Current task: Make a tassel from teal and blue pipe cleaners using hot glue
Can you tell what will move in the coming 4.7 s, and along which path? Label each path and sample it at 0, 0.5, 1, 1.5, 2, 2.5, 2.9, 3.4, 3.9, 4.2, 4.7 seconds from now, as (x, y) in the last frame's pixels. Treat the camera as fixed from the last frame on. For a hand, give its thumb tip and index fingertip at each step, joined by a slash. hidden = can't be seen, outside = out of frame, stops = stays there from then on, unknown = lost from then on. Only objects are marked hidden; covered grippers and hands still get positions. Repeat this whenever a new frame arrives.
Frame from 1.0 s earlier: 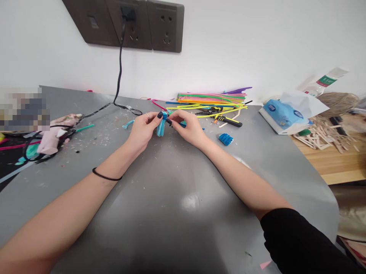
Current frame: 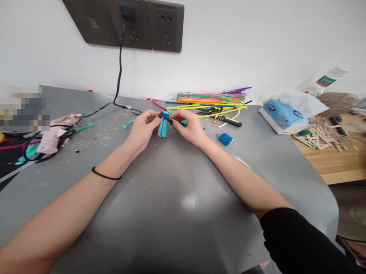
left hand: (167, 114)/(162, 117) (170, 117)/(162, 116) (168, 116)/(163, 116) (171, 117)/(165, 118) (169, 114)/(164, 122) (169, 114)/(164, 123) (173, 118)/(168, 119) (172, 120)/(166, 112) (172, 118)/(168, 115) (173, 119)/(168, 120) (169, 116)/(166, 118)

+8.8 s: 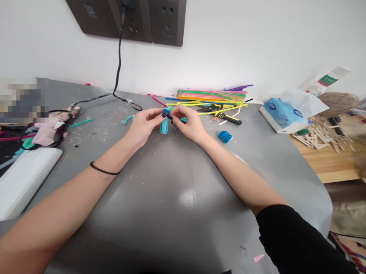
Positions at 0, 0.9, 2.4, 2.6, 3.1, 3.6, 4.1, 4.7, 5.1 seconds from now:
left hand: (172, 115)/(167, 114) (164, 114)/(163, 108) (168, 114)/(165, 113) (170, 113)/(166, 116) (169, 113)/(164, 112) (171, 115)/(166, 119) (173, 116)/(165, 120) (171, 112)/(165, 119) (167, 108)/(164, 116)

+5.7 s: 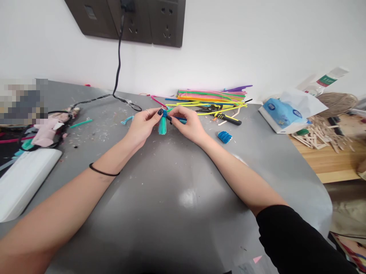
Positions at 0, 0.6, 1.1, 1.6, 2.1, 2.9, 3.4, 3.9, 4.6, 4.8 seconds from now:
left hand: (168, 109)/(165, 116) (170, 114)/(165, 113) (170, 114)/(165, 111) (169, 113)/(165, 111) (169, 114)/(163, 114) (167, 111)/(163, 112) (172, 120)/(164, 114) (168, 115)/(163, 112) (169, 116)/(165, 113) (166, 112)/(163, 111)

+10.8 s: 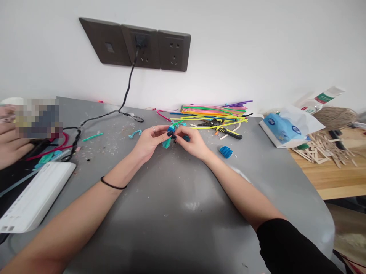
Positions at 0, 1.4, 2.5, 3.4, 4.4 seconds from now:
right hand: (172, 136)/(175, 139) (173, 134)/(174, 124) (174, 135)/(170, 130) (176, 135)/(171, 131) (173, 137)/(172, 134)

